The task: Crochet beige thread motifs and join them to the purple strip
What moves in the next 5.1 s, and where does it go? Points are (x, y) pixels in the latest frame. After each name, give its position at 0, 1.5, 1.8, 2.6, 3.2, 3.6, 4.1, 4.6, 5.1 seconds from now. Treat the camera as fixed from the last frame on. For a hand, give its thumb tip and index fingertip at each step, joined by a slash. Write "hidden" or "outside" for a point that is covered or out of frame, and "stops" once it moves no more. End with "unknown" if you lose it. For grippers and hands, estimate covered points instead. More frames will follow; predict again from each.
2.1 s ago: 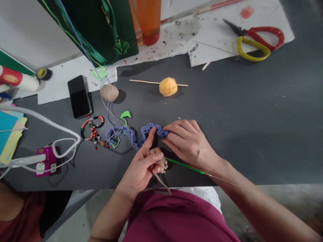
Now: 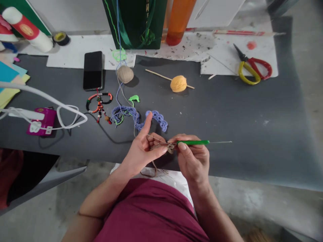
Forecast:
green-handled crochet hook: (194, 143) (202, 143) (204, 143) (198, 139) (199, 146) (207, 149) (206, 152) (200, 155) (182, 158)
beige crochet motif: (170, 147) (172, 150) (173, 150) (172, 148) (170, 149) (172, 150) (171, 150) (169, 151) (163, 149)
left hand: (171, 147)/(149, 113) (167, 149)/(154, 116) (165, 149)/(156, 116) (165, 148)/(157, 118) (163, 148)/(157, 117) (165, 147)/(159, 119) (164, 148)/(159, 119) (159, 147)/(164, 123) (164, 148)/(139, 116)
right hand: (178, 143)/(176, 140) (186, 143)/(182, 143) (189, 143)/(183, 143) (184, 140)/(181, 139) (181, 144)/(176, 144) (187, 147)/(183, 147) (184, 150)/(179, 148) (177, 151)/(172, 149) (168, 151)/(164, 150)

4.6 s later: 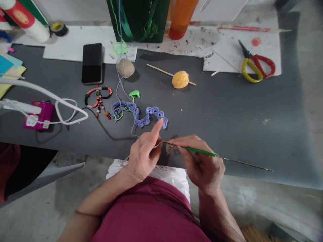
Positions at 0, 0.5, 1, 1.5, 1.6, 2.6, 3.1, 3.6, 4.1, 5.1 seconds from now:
green-handled crochet hook: (200, 151) (183, 154) (182, 149) (189, 144) (194, 145) (191, 145) (189, 146) (187, 155) (203, 152) (188, 145)
beige crochet motif: (170, 147) (163, 145) (164, 144) (168, 146) (169, 146) (168, 141) (168, 151) (166, 152) (166, 153) (169, 149)
left hand: (159, 143)/(165, 118) (164, 144)/(139, 111) (168, 143)/(146, 117) (167, 145)/(154, 120) (167, 145)/(154, 120) (167, 143)/(161, 120) (170, 147)/(155, 116) (169, 148)/(162, 123) (168, 151)/(165, 125) (164, 148)/(154, 119)
right hand: (177, 147)/(172, 145) (168, 147)/(164, 146) (167, 145)/(167, 144) (172, 144)/(172, 141) (177, 143)/(175, 140) (175, 144)/(172, 141) (173, 145)/(171, 144) (170, 149)/(170, 147) (187, 150)/(182, 147) (173, 144)/(169, 144)

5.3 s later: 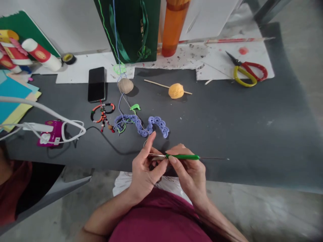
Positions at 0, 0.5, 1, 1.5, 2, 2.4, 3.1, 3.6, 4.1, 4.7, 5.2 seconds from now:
green-handled crochet hook: (183, 157) (182, 148) (174, 148) (174, 139) (170, 163) (163, 157) (169, 145) (174, 135) hidden hidden hidden
beige crochet motif: (167, 160) (167, 156) (161, 154) (165, 148) (155, 160) (152, 155) (162, 140) (163, 137) (163, 138) (164, 136) (161, 139)
purple crocheted strip: (143, 130) (143, 130) (143, 130) (143, 130) (143, 130) (143, 129) (148, 120) stops
left hand: (169, 159)/(155, 131) (165, 154)/(157, 131) (157, 146)/(151, 126) (163, 137)/(155, 121) (158, 155)/(163, 129) (155, 150)/(162, 130) (161, 128)/(154, 132) (165, 125)/(153, 135) (165, 128)/(155, 134) (163, 123)/(156, 132) (164, 127)/(154, 133)
right hand: (170, 155)/(166, 155) (172, 149)/(168, 148) (165, 149)/(161, 145) (167, 140)/(157, 136) (172, 132)/(161, 132) (166, 122)/(163, 122) (161, 123)/(160, 125) (159, 118)/(162, 124) (155, 123)/(157, 127) (158, 116)/(161, 126) (154, 123)/(159, 126)

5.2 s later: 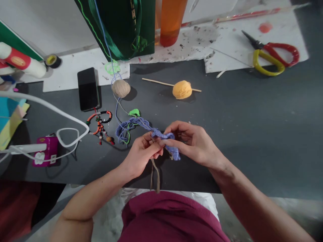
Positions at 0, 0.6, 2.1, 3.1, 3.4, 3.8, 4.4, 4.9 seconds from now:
green-handled crochet hook: hidden hidden hidden hidden hidden (175, 140) (182, 162) (183, 163)
beige crochet motif: (169, 154) hidden (169, 147) (168, 147) (168, 144) (165, 148) (157, 159) (158, 160)
purple crocheted strip: (153, 132) (153, 131) (153, 130) (152, 129) (152, 128) (157, 124) (157, 128) (157, 129)
left hand: (171, 140)/(160, 146) (170, 141)/(159, 144) (169, 135)/(160, 143) (167, 134)/(158, 143) (165, 135)/(159, 144) (162, 143)/(165, 144) (152, 154)/(151, 148) (155, 153)/(161, 146)
right hand: (159, 140)/(165, 136) (164, 140)/(162, 132) (165, 136)/(161, 131) (165, 141)/(158, 129) (167, 139)/(159, 128) (175, 128)/(167, 117) (174, 130)/(165, 121) (175, 130)/(163, 123)

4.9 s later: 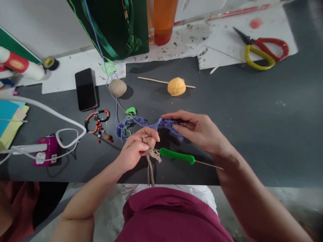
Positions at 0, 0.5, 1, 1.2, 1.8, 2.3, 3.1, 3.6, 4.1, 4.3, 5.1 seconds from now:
green-handled crochet hook: (177, 156) (174, 147) (173, 144) (173, 144) (174, 142) (178, 146) (175, 141) (178, 145) (173, 140) stops
beige crochet motif: (154, 155) (158, 148) (160, 148) (161, 147) (160, 147) (163, 152) (162, 150) (159, 154) hidden hidden hidden
purple crocheted strip: (153, 126) (149, 117) (149, 117) (149, 117) (149, 117) (150, 117) (148, 117) (150, 121) stops
left hand: (151, 148)/(157, 141) (153, 143)/(158, 119) (154, 141)/(156, 119) (154, 140)/(157, 119) (154, 141)/(156, 120) (159, 144)/(156, 121) (156, 143)/(154, 121) (158, 144)/(167, 132) (157, 139)/(165, 140) (157, 134)/(162, 131) (158, 128)/(152, 138)
right hand: (170, 126)/(159, 119) (173, 126)/(159, 118) (172, 121)/(162, 122) (171, 122)/(163, 120) (171, 124)/(165, 119) (172, 125)/(165, 119) (172, 125)/(166, 120) (169, 122)/(168, 119) (163, 123)/(163, 119) (161, 127)/(161, 124) (158, 124)/(164, 128)

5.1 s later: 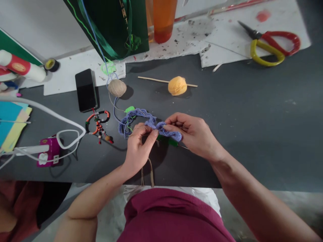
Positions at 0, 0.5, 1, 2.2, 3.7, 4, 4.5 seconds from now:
green-handled crochet hook: (171, 141) (171, 141) (171, 141) (171, 141) (171, 141) (171, 141) (162, 140)
left hand: (158, 129)/(152, 140) (159, 134)/(157, 139) (160, 135)/(158, 138) (159, 128)/(155, 138) (153, 131)/(159, 133) (148, 136)/(159, 130) (148, 139)/(156, 130)
right hand: (158, 125)/(164, 129) (161, 125)/(163, 128) (162, 124)/(164, 129) (159, 123)/(165, 129) (169, 122)/(165, 122) (188, 109)/(177, 109) (167, 140)/(165, 143)

